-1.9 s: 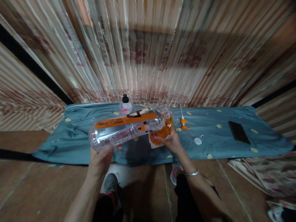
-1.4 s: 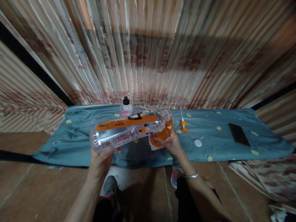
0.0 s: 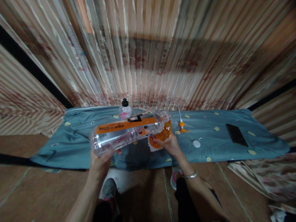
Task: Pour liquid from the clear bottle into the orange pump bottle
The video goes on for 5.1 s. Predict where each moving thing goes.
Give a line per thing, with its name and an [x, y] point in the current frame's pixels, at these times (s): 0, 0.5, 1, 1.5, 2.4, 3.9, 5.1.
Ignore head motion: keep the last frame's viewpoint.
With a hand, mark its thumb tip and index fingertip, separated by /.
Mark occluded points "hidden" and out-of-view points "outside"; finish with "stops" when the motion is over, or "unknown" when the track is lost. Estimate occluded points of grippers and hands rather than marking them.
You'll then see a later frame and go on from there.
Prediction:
left hand: [115, 148]/[108, 129] [115, 148]/[111, 130] [115, 148]/[112, 136] [115, 149]/[113, 135] [115, 148]/[111, 129] [116, 148]/[112, 134] [117, 149]/[111, 133]

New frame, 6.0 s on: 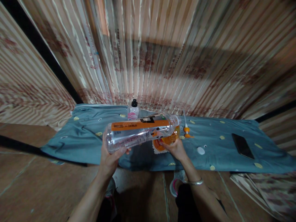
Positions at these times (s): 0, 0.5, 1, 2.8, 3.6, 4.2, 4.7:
left hand: [128, 145]/[120, 135] [126, 146]/[117, 124] [125, 147]/[115, 126] [126, 148]/[116, 126] [127, 148]/[118, 128] [125, 147]/[116, 135] [124, 148]/[120, 135]

